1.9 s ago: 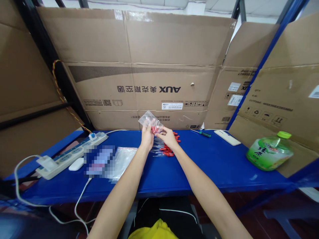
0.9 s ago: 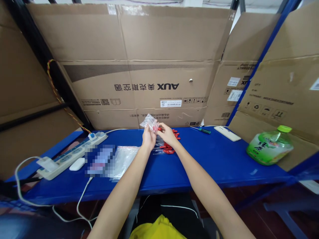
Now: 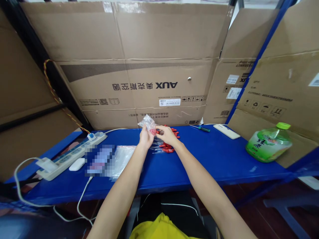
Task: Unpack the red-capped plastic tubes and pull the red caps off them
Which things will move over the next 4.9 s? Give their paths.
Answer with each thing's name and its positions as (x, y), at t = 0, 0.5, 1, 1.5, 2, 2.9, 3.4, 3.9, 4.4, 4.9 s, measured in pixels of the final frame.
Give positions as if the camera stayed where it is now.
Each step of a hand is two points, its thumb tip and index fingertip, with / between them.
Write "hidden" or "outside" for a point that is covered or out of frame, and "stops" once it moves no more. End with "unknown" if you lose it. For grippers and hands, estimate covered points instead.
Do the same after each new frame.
clear plastic zip bag: (148, 123) (148, 124) (148, 123) (150, 123) (151, 122) (143, 124) (144, 125) (154, 124) (156, 134) (155, 136)
bunch of red-capped tubes: (152, 129) (153, 128) (153, 129) (155, 127) (157, 126) (163, 131) (161, 130) hidden hidden hidden
left hand: (145, 124)/(153, 120) (146, 123)/(151, 119) (147, 123)/(148, 118) (151, 122)/(145, 116) (152, 121)/(145, 115) (139, 125)/(134, 120) (142, 125)/(142, 121) (146, 123)/(148, 120) (159, 123)/(159, 124) (155, 122)/(156, 125)
right hand: (156, 135)/(151, 129) (157, 132)/(152, 127) (154, 135)/(153, 129) (154, 132)/(156, 127) (157, 131)/(157, 125) (168, 135)/(164, 131) (162, 134)/(164, 133) (165, 122)/(166, 125) (160, 125)/(159, 126) (158, 126)/(160, 129)

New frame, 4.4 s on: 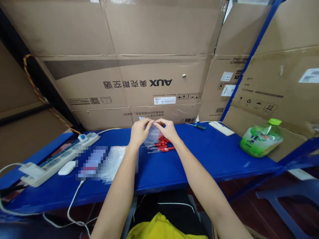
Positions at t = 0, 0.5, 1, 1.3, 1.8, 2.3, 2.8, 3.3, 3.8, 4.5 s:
clear plastic zip bag: (151, 133) (150, 136) (150, 136) (146, 137) (129, 152) (125, 159) stops
left hand: (155, 122)/(154, 123) (150, 121)/(151, 124) (153, 121)/(152, 125) (144, 120)/(144, 124) (124, 134)/(124, 137) (115, 143)/(113, 146) (124, 143)/(120, 140) (162, 119)/(161, 111) (164, 126)/(162, 118) (168, 152)/(170, 143)
right hand: (155, 124)/(155, 125) (153, 125)/(155, 127) (153, 124)/(155, 127) (149, 124)/(153, 128) (136, 140)/(134, 137) (135, 137)/(135, 136) (156, 124)/(153, 126) (159, 127)/(158, 119) (165, 137)/(166, 127) (175, 147)/(174, 147)

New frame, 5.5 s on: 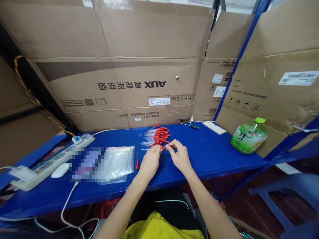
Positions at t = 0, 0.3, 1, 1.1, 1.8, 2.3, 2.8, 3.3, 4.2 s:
red-capped plastic tube: (161, 149) (162, 147) (165, 146) (165, 146) (161, 149) (161, 151) (161, 152) (161, 153) (160, 140)
left hand: (161, 150)/(162, 154) (163, 149)/(164, 153) (166, 148)/(167, 152) (166, 148)/(168, 152) (162, 152)/(163, 150) (162, 156)/(164, 156) (161, 156)/(162, 156) (162, 156)/(162, 157) (160, 144)/(162, 145)
right hand: (167, 146)/(168, 149) (170, 144)/(169, 147) (174, 143)/(173, 145) (175, 143)/(173, 145) (166, 151)/(163, 149) (165, 155)/(165, 157) (170, 152)/(168, 153) (164, 156)/(163, 155) (165, 143)/(165, 144)

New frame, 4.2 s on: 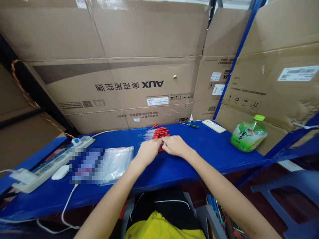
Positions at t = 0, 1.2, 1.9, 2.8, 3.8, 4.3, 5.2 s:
red-capped plastic tube: (136, 162) (136, 162) (136, 162) (150, 155) (155, 132) (156, 132) (158, 137)
red-capped plastic tube: (159, 139) (155, 140) (158, 150) hidden (147, 154) stops
left hand: (159, 143)/(161, 144) (162, 143)/(162, 144) (161, 152)/(160, 149) (149, 154)/(149, 155) (158, 134)/(158, 135) (158, 133)/(159, 135) (162, 138)/(161, 139)
right hand: (164, 143)/(164, 143) (167, 130)/(166, 126) (172, 134)/(173, 132) (172, 134)/(172, 133) (161, 133)/(161, 134) (162, 132)/(163, 133) (170, 129)/(170, 125)

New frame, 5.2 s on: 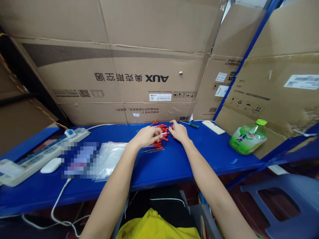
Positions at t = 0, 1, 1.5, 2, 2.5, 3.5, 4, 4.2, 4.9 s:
red-capped plastic tube: (160, 135) (163, 150) (156, 157) stops
red-capped plastic tube: hidden hidden (155, 137) (153, 136) (158, 134) (158, 130) (159, 129) (159, 129) (151, 129)
left hand: (163, 136)/(161, 137) (162, 154)/(158, 151) (153, 146)/(155, 144) (154, 139)/(156, 140) (158, 134)/(160, 135) (159, 132)/(159, 133) (160, 131)/(160, 132) (161, 130)/(160, 132) (157, 129)/(156, 131)
right hand: (171, 127)/(171, 123) (169, 136)/(170, 134) (169, 132)/(170, 132) (161, 144)/(166, 139) (159, 135)/(162, 134) (162, 132)/(162, 132) (164, 130)/(163, 130) (164, 130)/(164, 129) (186, 123)/(183, 122)

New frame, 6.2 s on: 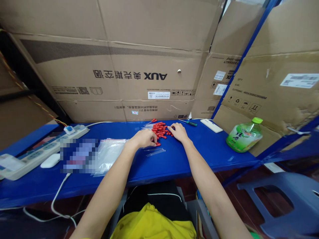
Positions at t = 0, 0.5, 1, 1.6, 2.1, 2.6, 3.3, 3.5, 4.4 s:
red-capped plastic tube: (154, 144) (153, 152) stops
red-capped plastic tube: hidden hidden hidden (155, 127) (156, 127) (155, 127) (157, 127) (149, 127) (157, 138)
left hand: (155, 145)/(155, 144) (155, 146)/(156, 145) (155, 145)/(156, 145) (156, 130)/(155, 129) (156, 128)/(156, 129) (156, 131)/(156, 135) (159, 129)/(158, 133) (153, 128)/(152, 131) (161, 145)/(162, 141)
right hand: (168, 127)/(170, 130) (170, 126)/(170, 129) (171, 126)/(169, 129) (158, 128)/(156, 128) (161, 128)/(158, 128) (158, 132)/(158, 131) (161, 130)/(162, 129) (177, 123)/(176, 123) (167, 130)/(169, 132)

